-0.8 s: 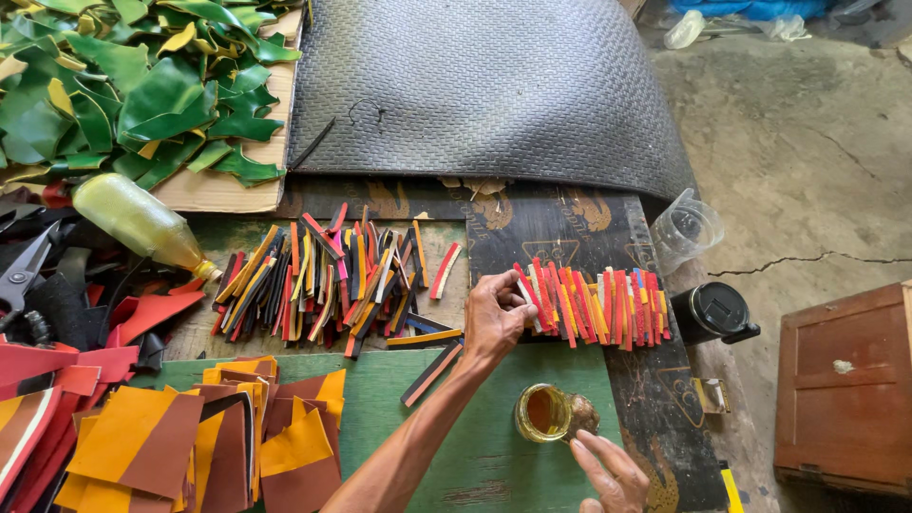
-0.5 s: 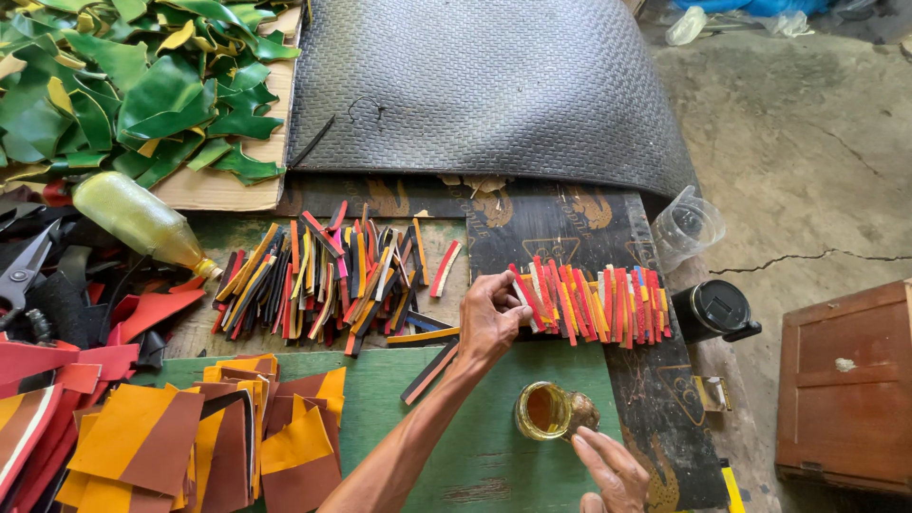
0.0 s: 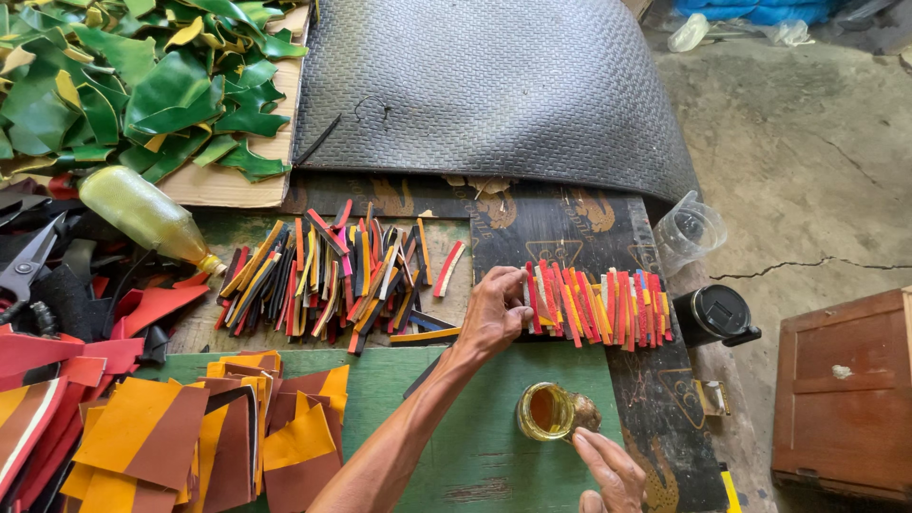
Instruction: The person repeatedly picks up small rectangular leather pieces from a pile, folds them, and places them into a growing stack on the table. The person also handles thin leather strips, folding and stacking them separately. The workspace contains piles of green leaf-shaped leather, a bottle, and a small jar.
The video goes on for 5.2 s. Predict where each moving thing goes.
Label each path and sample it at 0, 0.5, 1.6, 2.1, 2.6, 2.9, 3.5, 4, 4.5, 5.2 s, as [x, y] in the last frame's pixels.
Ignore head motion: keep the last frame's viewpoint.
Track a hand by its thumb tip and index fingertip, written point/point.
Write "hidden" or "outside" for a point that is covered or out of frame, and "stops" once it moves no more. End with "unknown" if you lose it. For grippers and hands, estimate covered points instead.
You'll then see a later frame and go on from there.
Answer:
yellow and brown leather piece: [301, 460] [301, 460] [307, 449] [398, 469] [429, 452] [436, 439] [435, 435] [435, 435] [431, 428] [446, 421]
black and brown leather strip: [423, 376] [423, 376] [423, 376] [423, 376] [442, 361] [398, 357] [375, 364] stops
left hand: [528, 313]/[529, 277] [531, 316]/[529, 267] [292, 451]/[308, 391] [391, 423]/[402, 376] [438, 370]/[422, 359] [388, 373]/[381, 359] [412, 455]/[397, 428] [426, 451]/[399, 413] [433, 439]/[398, 401] [458, 461]/[459, 420]
right hand: [589, 486]/[582, 439] [587, 483]/[583, 440] [574, 454]/[593, 422] [550, 474]/[562, 440] [442, 503]/[474, 445] [448, 488]/[477, 424] [471, 468]/[497, 420] [479, 471]/[501, 425] [580, 433]/[532, 395] [581, 432]/[554, 424]

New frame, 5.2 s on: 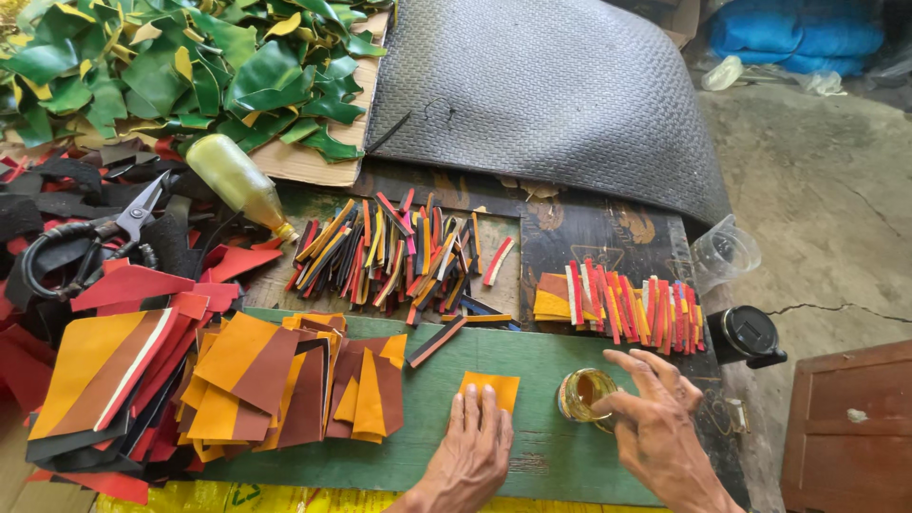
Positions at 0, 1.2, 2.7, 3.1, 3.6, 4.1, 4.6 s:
yellow and brown leather piece: [487, 405] [499, 435] [496, 426] [494, 423] [490, 409] [488, 407] [486, 401]
left hand: [495, 444]/[500, 406] [505, 428]/[462, 350] [514, 448]/[508, 397] [513, 444]/[506, 395] [514, 431]/[502, 385] [514, 427]/[502, 380] [509, 420]/[497, 374]
right hand: [624, 423]/[598, 412] [542, 450]/[571, 402] [545, 450]/[546, 410] [544, 456]/[542, 418] [545, 466]/[548, 413] [544, 466]/[544, 414] [539, 472]/[538, 424]

